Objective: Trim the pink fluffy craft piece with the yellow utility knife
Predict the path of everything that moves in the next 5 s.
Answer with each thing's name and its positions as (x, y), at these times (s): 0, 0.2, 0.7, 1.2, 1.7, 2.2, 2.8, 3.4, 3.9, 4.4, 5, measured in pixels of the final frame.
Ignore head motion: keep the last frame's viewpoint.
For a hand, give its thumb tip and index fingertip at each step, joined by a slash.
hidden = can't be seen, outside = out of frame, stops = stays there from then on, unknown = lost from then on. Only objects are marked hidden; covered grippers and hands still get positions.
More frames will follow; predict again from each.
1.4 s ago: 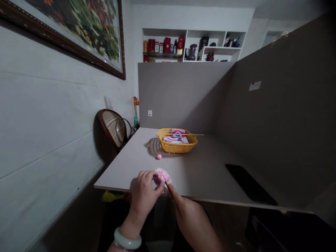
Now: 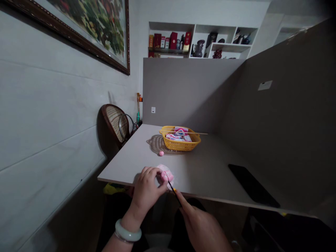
right hand: (187, 211)/(175, 191) (184, 203)/(173, 183) (183, 202)/(171, 182) (187, 207)/(173, 187) (187, 208)/(175, 189) (187, 206)/(174, 186) (185, 203)/(172, 183) (186, 205)/(173, 185) (185, 203)/(173, 184) (183, 199)/(171, 181) (186, 207)/(174, 187)

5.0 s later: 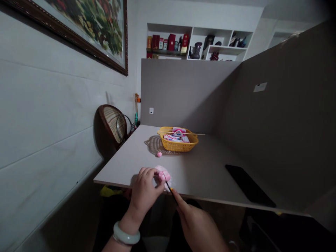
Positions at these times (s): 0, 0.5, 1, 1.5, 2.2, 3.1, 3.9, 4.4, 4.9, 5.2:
right hand: (184, 209)/(172, 189) (183, 206)/(171, 187) (183, 204)/(170, 185) (181, 203)/(169, 184) (180, 201)/(168, 182) (181, 207)/(169, 186) (183, 208)/(169, 185) (183, 213)/(170, 189) (184, 210)/(170, 188) (182, 208)/(170, 187)

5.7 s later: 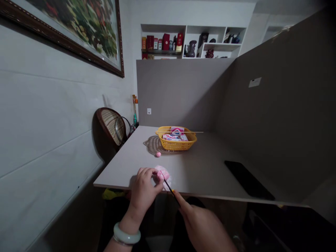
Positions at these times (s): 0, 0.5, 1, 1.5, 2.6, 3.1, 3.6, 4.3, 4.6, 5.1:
yellow utility knife: (173, 193) (168, 187) (167, 187) (170, 190) (167, 186) (169, 188) (173, 193) (168, 187) stops
right hand: (185, 210)/(171, 188) (183, 202)/(169, 184) (182, 202)/(168, 182) (181, 204)/(168, 185) (185, 205)/(169, 182) (184, 207)/(170, 185) (187, 211)/(172, 189) (183, 205)/(170, 184) stops

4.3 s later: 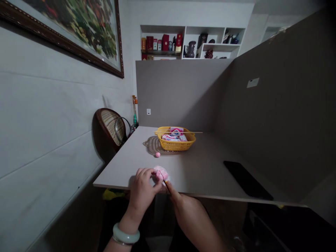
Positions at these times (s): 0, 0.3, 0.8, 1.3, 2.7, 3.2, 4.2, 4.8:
yellow utility knife: (167, 186) (168, 189) (167, 187) (170, 189) (172, 193) (168, 188) (166, 187) (169, 193)
right hand: (182, 204)/(169, 184) (182, 203)/(169, 184) (183, 203)/(168, 182) (184, 206)/(170, 185) (184, 212)/(171, 191) (179, 201)/(168, 185) (180, 207)/(168, 184) (182, 211)/(169, 188)

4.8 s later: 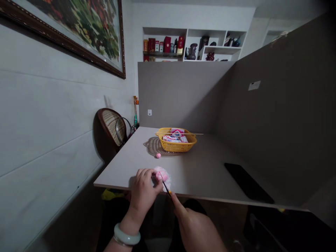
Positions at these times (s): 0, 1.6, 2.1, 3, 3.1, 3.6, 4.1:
yellow utility knife: (170, 194) (167, 188) (171, 193) (169, 190) (167, 187) stops
right hand: (182, 212)/(169, 189) (179, 203)/(167, 182) (182, 208)/(170, 188) (182, 208)/(170, 187) (180, 204)/(168, 183) (181, 204)/(168, 182) (177, 201)/(166, 180)

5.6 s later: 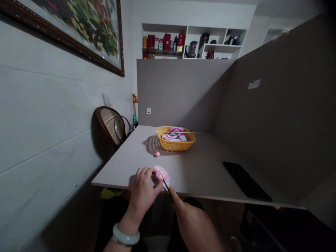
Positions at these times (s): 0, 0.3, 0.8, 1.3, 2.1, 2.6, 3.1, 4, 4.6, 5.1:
yellow utility knife: (170, 192) (166, 187) (167, 189) (166, 187) (171, 193) (169, 191) (165, 186) (168, 190) (171, 194) (167, 188)
right hand: (181, 209)/(170, 188) (176, 203)/(166, 182) (178, 207)/(167, 185) (177, 202)/(166, 182) (182, 209)/(169, 189) (181, 206)/(169, 188) (179, 204)/(167, 182) (180, 205)/(168, 185) (183, 210)/(170, 190) (181, 205)/(168, 184)

